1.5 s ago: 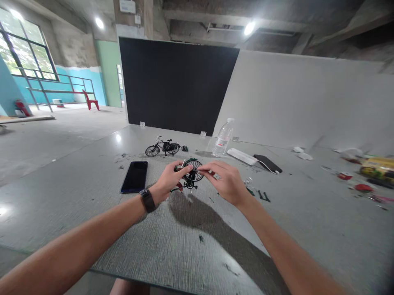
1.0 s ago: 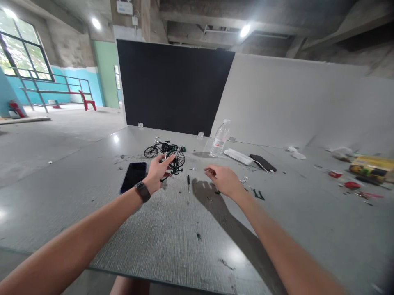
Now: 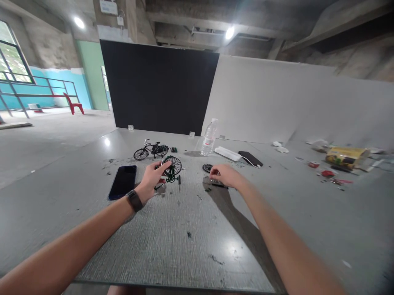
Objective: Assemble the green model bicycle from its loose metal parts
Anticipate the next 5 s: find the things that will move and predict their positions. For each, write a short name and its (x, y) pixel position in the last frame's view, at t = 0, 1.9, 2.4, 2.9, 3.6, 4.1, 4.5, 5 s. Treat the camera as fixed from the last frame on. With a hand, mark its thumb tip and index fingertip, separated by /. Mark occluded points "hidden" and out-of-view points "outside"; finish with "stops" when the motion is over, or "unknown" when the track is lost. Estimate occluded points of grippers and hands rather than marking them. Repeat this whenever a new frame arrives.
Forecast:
partly assembled green model bicycle: (169, 170) (168, 167) (169, 166) (166, 163) (157, 159) (167, 166) (170, 168) (173, 169)
left hand: (172, 161)/(169, 165) (172, 161)/(168, 165) (170, 159)/(167, 163) (168, 157)/(163, 163) (160, 152)/(157, 158) (169, 159)/(166, 162) (172, 162)/(171, 163) (174, 162)/(173, 165)
right hand: (211, 176)/(211, 178) (224, 164)/(223, 165) unknown

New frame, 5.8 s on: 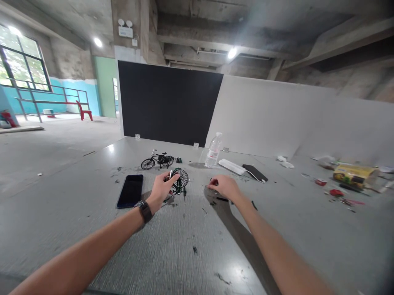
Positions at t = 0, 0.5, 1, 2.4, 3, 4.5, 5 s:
right hand: (209, 185)/(212, 187) (196, 177)/(197, 180) (186, 179)/(187, 181) (187, 180)/(187, 182) (186, 177)/(188, 183) (188, 181)/(184, 180) (187, 182)/(188, 182)

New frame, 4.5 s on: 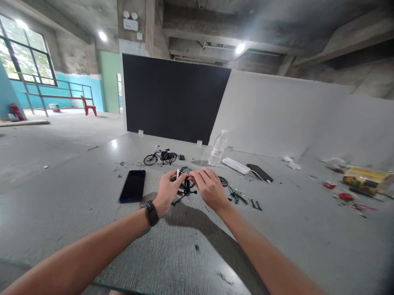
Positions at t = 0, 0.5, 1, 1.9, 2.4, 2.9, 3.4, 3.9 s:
right hand: (191, 178)/(188, 177) (190, 180)/(191, 179) (190, 183)/(193, 181) (192, 182)/(191, 181) (192, 182)/(189, 179) (195, 179)/(191, 177) (197, 175)/(196, 175) (196, 176)/(195, 178)

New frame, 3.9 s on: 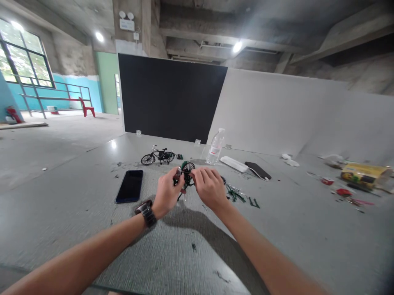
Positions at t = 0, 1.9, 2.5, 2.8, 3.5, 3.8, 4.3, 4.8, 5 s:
left hand: (185, 174)/(187, 176) (146, 181)/(143, 174) (134, 171)/(140, 172) (140, 169)/(143, 168) (180, 173)/(179, 165) (193, 175)/(194, 174) (188, 177)/(187, 177) (185, 176)/(185, 176) (185, 176)/(185, 177)
right hand: (192, 174)/(192, 177) (198, 169)/(196, 167) (198, 168)/(196, 167) (197, 169)/(195, 167) (197, 170)/(195, 166) (196, 171)/(195, 165) (194, 175)/(194, 176) stops

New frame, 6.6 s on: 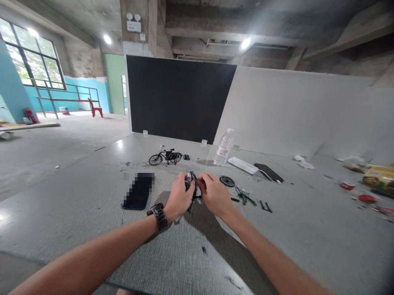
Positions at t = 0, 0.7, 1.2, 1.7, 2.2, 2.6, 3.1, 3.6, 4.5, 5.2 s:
partly assembled green model bicycle: (193, 186) (194, 186) (194, 184) (199, 186) (200, 187) (199, 187) (198, 187) (203, 185) stops
left hand: (192, 181)/(191, 183) (194, 181)/(193, 181) (196, 182)/(195, 180) (197, 195)/(179, 173) (196, 200)/(181, 179) (194, 205)/(180, 183) (193, 208)/(176, 182) (170, 172)/(166, 167) (153, 176)/(154, 170) (151, 180)/(155, 169)
right hand: (199, 180)/(199, 183) (200, 181)/(199, 183) (198, 179)/(194, 170) (204, 177)/(200, 169) (203, 176)/(200, 168) (203, 177)/(199, 168) (203, 177)/(199, 169) (207, 175)/(204, 167) stops

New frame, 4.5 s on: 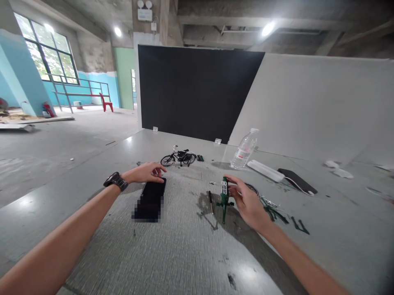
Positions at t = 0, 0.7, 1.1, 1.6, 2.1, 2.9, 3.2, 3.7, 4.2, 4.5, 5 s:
partly assembled green model bicycle: (225, 197) (223, 197) (223, 196) (224, 196) (224, 196) (223, 193) (216, 195) (214, 193) (213, 192) (214, 191) (216, 195)
left hand: (165, 181)/(166, 173) (163, 186)/(167, 172) (163, 188)/(167, 172) (162, 195)/(169, 172) (164, 192)/(168, 172) (234, 188)/(233, 186) (224, 188)/(223, 189) (221, 189)/(216, 188) (219, 188)/(216, 188) (221, 190)/(217, 188) (222, 194)/(219, 190)
right hand: (230, 187)/(225, 177) (229, 187)/(224, 178) (229, 186)/(224, 177) (230, 186)/(224, 177) (229, 186)/(224, 177) (233, 188)/(231, 190) (225, 193)/(221, 192) (227, 192)/(223, 193) stops

